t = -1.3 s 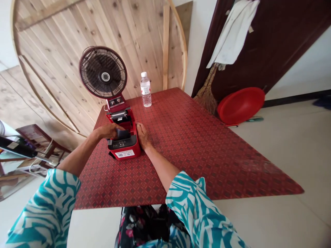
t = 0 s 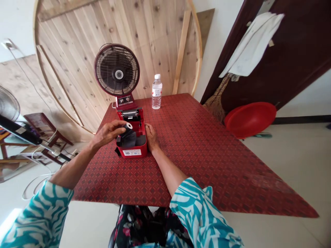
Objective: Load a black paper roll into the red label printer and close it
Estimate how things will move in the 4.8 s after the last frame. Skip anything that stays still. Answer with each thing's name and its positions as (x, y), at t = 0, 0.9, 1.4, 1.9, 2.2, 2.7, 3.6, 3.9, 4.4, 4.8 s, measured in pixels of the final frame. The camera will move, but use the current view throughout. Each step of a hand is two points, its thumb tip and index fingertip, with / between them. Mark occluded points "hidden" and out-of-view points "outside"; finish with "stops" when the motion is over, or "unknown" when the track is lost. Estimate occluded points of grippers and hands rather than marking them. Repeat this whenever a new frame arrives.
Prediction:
black paper roll: (127, 130) (112, 145) (110, 146) (108, 144) (108, 142) stops
black paper roll: hidden (115, 135) (115, 135) (115, 135) (115, 135) (115, 135) (115, 134) (109, 124) (131, 133) (131, 135)
left hand: (126, 130)/(128, 126) (114, 141)/(110, 143) (107, 137)/(106, 146) (110, 144)/(108, 142) (110, 144)/(105, 140) (111, 143)/(106, 139) (115, 132)/(114, 130) (109, 117)/(110, 116) (133, 133)/(136, 130) (134, 136)/(139, 138)

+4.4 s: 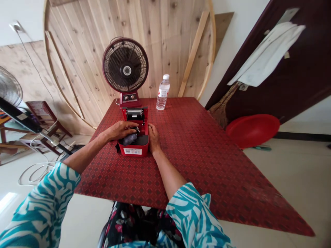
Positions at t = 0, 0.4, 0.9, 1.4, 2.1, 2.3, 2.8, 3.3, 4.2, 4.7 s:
left hand: (135, 131)/(139, 129) (136, 134)/(141, 137) (119, 134)/(124, 131) (120, 135)/(125, 132) (127, 133)/(128, 133) (127, 133)/(127, 137) (126, 138)/(124, 137) (126, 140)/(123, 136) (125, 136)/(123, 135) (124, 129)/(124, 119)

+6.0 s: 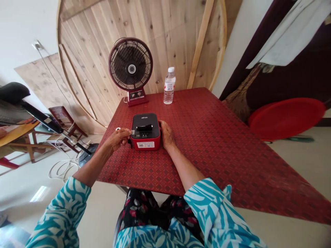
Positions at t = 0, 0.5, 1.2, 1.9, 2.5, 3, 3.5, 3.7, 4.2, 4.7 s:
black paper roll: (145, 129) (145, 129) (145, 129) (145, 129) (143, 127) (146, 123) (124, 116) (129, 121) (128, 123) (128, 123)
left hand: (134, 132)/(128, 136) (133, 134)/(128, 136) (132, 134)/(129, 135) (139, 124)/(141, 123) (142, 129)/(147, 129) (145, 126)/(148, 122) (127, 119)/(124, 113) (130, 125)/(127, 119) (119, 124)/(118, 119) (123, 137)/(122, 130)
right hand: (162, 121)/(156, 121) (162, 121)/(156, 121) (162, 122)/(156, 121) (162, 122)/(156, 121) (162, 122)/(156, 121) (161, 122)/(156, 121) (161, 122)/(156, 122) (162, 123)/(157, 122) (161, 123)/(157, 122) (166, 122)/(162, 120)

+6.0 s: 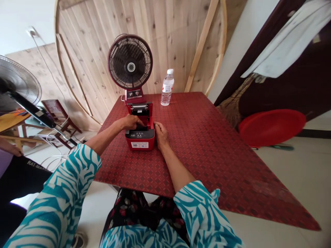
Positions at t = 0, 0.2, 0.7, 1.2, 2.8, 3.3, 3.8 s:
left hand: (137, 127)/(144, 127) (138, 123)/(141, 124) (137, 128)/(137, 129) (137, 132)/(138, 134) (126, 126)/(123, 132) unknown
right hand: (155, 124)/(152, 123) (155, 124)/(152, 123) (155, 124)/(152, 123) (161, 104)/(158, 102) (157, 123)/(152, 122) stops

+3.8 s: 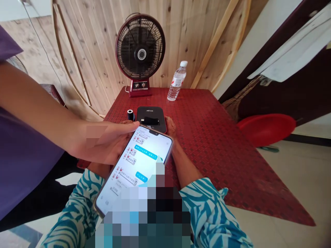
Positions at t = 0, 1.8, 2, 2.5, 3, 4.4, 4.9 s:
left hand: (126, 133)/(143, 146) (138, 121)/(134, 129) (137, 123)/(133, 129) (137, 124)/(134, 128) (137, 124)/(132, 128) (147, 120)/(149, 119) (146, 118)/(150, 115)

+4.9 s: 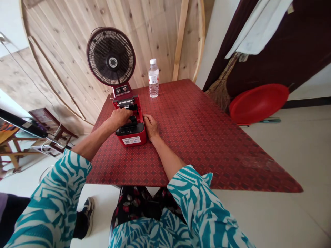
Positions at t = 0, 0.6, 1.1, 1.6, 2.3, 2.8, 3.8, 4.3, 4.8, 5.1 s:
black paper roll: (130, 118) (107, 125) (109, 128) stops
black paper roll: (115, 122) (115, 122) (115, 122) (114, 118) (130, 122) (129, 123) (129, 124) hidden hidden hidden
left hand: (129, 122)/(132, 118) (110, 128)/(106, 125) (112, 123)/(112, 117) (114, 119)/(111, 118) (130, 123)/(134, 123) (132, 119)/(133, 119) (127, 133)/(129, 128) (126, 133)/(125, 127) (119, 129)/(124, 127) (94, 123)/(104, 120)
right hand: (145, 117)/(141, 116) (146, 118)/(143, 117) (146, 118)/(143, 117) (146, 118)/(143, 117) (145, 118)/(141, 117) (145, 118)/(141, 117) (146, 93)/(141, 95) (143, 115)/(138, 120) (144, 119)/(138, 124) (150, 117)/(146, 113)

